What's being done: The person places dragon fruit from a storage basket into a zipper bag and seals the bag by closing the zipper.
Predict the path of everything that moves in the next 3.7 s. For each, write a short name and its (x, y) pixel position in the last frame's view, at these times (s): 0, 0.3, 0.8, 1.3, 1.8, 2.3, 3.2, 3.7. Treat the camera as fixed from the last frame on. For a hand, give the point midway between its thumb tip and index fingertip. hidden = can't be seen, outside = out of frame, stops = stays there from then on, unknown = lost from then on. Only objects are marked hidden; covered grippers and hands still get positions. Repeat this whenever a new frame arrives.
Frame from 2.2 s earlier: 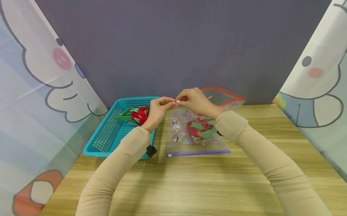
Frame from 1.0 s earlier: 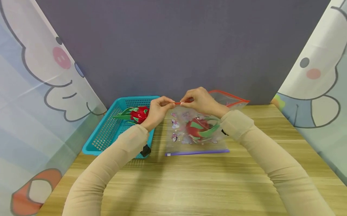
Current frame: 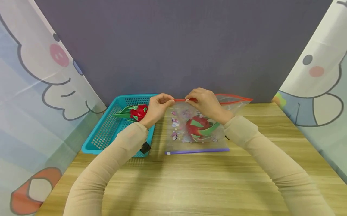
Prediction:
right hand: (186, 101) (185, 101) (185, 101) (189, 102) (191, 102) (194, 102) (197, 101) (199, 101)

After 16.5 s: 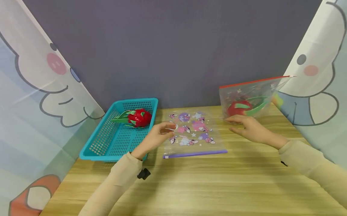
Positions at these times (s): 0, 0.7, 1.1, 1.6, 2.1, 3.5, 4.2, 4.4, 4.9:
cartoon-printed bag with purple zipper: (192, 132) (192, 132) (192, 132) (191, 132) (191, 132) (190, 131) (201, 121) (200, 119) (193, 120)
left hand: (175, 130) (172, 155) (169, 158) (169, 159) (170, 159) (179, 112) (180, 118) (176, 123) (161, 125)
right hand: (230, 126) (202, 153) (199, 155) (200, 153) (201, 152) (189, 127) (205, 107) (210, 99) (211, 102)

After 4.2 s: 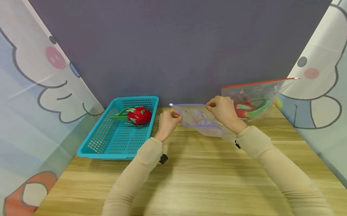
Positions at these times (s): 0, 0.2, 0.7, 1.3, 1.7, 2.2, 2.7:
cartoon-printed bag with purple zipper: (202, 121) (202, 119) (194, 120) (194, 121) (196, 121) (196, 123) (199, 123)
left hand: (180, 117) (177, 123) (162, 124) (162, 122) (170, 129) (173, 132) (163, 135)
right hand: (207, 107) (212, 99) (213, 102) (213, 105) (208, 106) (207, 109) (208, 112)

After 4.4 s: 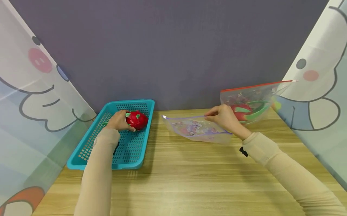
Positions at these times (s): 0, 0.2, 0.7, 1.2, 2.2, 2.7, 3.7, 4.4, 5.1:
cartoon-printed bag with purple zipper: (196, 128) (196, 129) (196, 129) (196, 129) (195, 130) (195, 131) (204, 134) stops
red dragon fruit with green leaves: (136, 121) (136, 120) (136, 121) (135, 119) (136, 110) (147, 111) (180, 126) (184, 136) (183, 132)
left hand: (129, 121) (129, 121) (129, 121) (127, 120) (128, 110) (139, 112) (174, 127) (180, 137) (179, 135)
right hand: (206, 118) (205, 119) (205, 119) (206, 119) (203, 120) (202, 121) (199, 122) (198, 119) (193, 119)

